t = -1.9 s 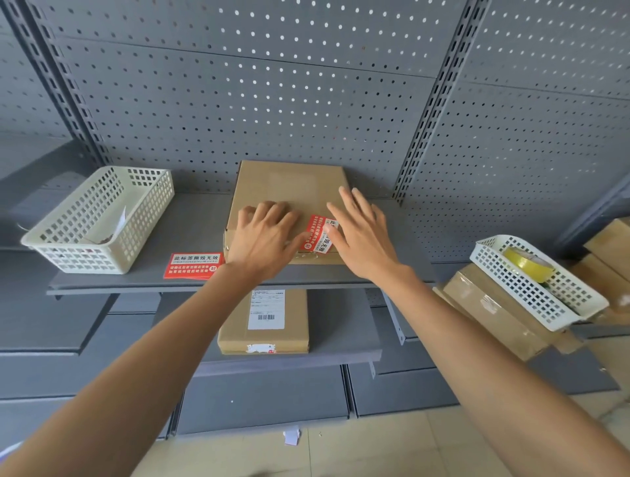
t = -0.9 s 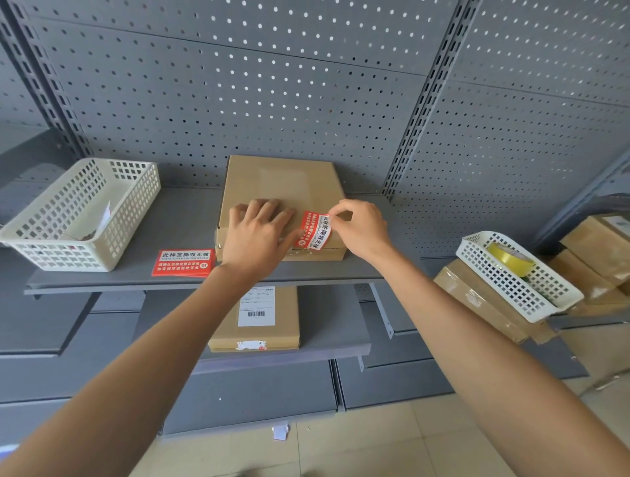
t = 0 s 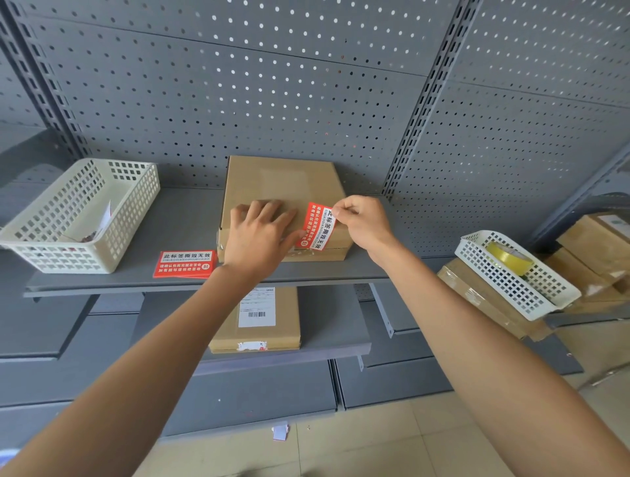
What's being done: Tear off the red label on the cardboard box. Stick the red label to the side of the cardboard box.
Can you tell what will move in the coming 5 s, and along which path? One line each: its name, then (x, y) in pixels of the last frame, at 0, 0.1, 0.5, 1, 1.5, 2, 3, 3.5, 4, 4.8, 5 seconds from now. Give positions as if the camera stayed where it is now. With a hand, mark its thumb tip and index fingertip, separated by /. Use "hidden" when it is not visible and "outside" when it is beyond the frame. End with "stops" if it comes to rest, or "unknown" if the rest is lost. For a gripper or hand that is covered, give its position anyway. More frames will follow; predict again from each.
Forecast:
red and white label: (318, 227) (318, 227) (317, 227) (339, 220) (330, 229) (310, 196) (291, 248) stops
left hand: (299, 231)/(287, 213) (300, 232)/(287, 214) (293, 253)/(288, 210) (288, 255)/(287, 209) (311, 203)/(306, 190) (290, 186)/(288, 193) (265, 243)/(265, 246) (266, 242)/(262, 247) (266, 240)/(262, 251) (264, 240)/(259, 249) (264, 241)/(256, 252)
right hand: (335, 210)/(332, 214) (337, 211)/(334, 215) (338, 212)/(336, 216) (359, 205)/(356, 208) (337, 216)/(333, 204) (330, 197)/(339, 175) (317, 250)/(312, 253) (315, 252)/(308, 255) (315, 251)/(309, 262) (311, 248)/(309, 260) (310, 245)/(316, 261)

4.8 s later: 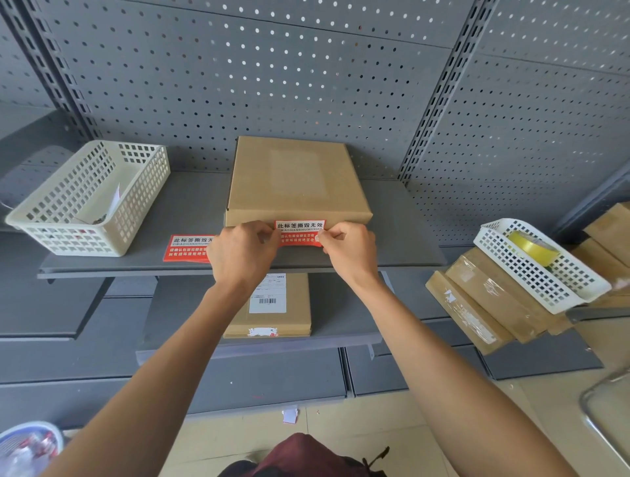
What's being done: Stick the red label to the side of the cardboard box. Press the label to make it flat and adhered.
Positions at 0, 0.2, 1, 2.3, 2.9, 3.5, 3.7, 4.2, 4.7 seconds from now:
red and white label: (299, 233) (300, 233) (300, 234) (313, 188) (312, 175) (316, 171) (314, 173) stops
plain brown cardboard box: (296, 188) (296, 188) (296, 188) (309, 179) (308, 174) (311, 169) (309, 171) stops
left hand: (275, 225)/(270, 234) (275, 226)/(267, 237) (283, 226)/(263, 199) (294, 160)/(270, 146) (298, 154)/(263, 112) (289, 163)/(276, 112) (299, 170)/(278, 115) (285, 182)/(282, 120) (301, 189)/(280, 124)
right hand: (323, 233)/(321, 246) (322, 230)/(328, 247) (320, 218)/(340, 199) (337, 159)/(355, 153) (320, 157)/(356, 132) (346, 160)/(363, 121) (339, 163)/(360, 121) (344, 179)/(362, 127) (328, 190)/(357, 130)

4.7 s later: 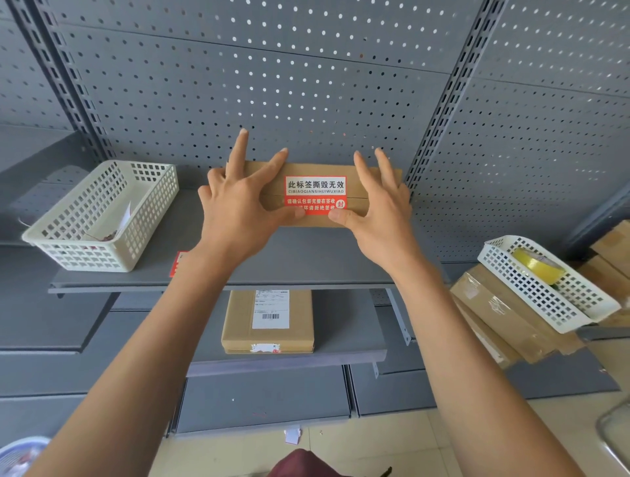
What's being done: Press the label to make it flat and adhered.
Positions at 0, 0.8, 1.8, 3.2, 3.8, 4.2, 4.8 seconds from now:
red and white label: (315, 196) (319, 198) (324, 205) (321, 200) (321, 200) (319, 203) (319, 206)
left hand: (303, 208)/(284, 147) (297, 206)/(288, 148) (296, 192)/(293, 158) (304, 207)/(293, 148) (301, 211)/(288, 147) (305, 197)/(286, 153) (287, 194)/(284, 156)
right hand: (330, 209)/(358, 152) (352, 211)/(361, 158) (351, 195)/(359, 168) (340, 209)/(362, 159) (332, 211)/(360, 152) (331, 195)/(354, 159) (346, 204)/(355, 165)

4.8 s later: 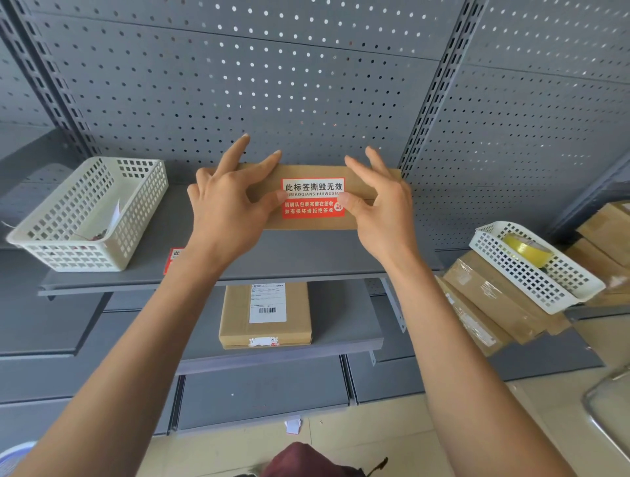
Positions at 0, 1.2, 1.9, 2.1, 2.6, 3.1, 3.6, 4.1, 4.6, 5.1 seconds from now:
red and white label: (313, 198) (305, 205) (301, 199) (307, 197) (306, 197) (304, 198) (303, 192) (304, 191) (302, 199) (303, 224)
plain brown cardboard box: (309, 197) (301, 201) (297, 195) (301, 193) (301, 195) (300, 196) (297, 191) (298, 185) (298, 188) (297, 194)
left hand: (281, 186)/(277, 147) (292, 176)/(278, 165) (270, 169)/(271, 151) (285, 193)/(271, 149) (306, 197)/(275, 149) (286, 193)/(273, 147) (302, 208)/(273, 143) (274, 208)/(274, 140) (275, 215)/(273, 156) (270, 238)/(276, 191)
right hand: (340, 195)/(348, 155) (314, 176)/(333, 171) (329, 176)/(335, 156) (331, 185)/(339, 152) (300, 191)/(337, 154) (321, 191)/(337, 156) (302, 203)/(337, 148) (333, 202)/(340, 147) (343, 210)/(337, 160) (343, 234)/(337, 192)

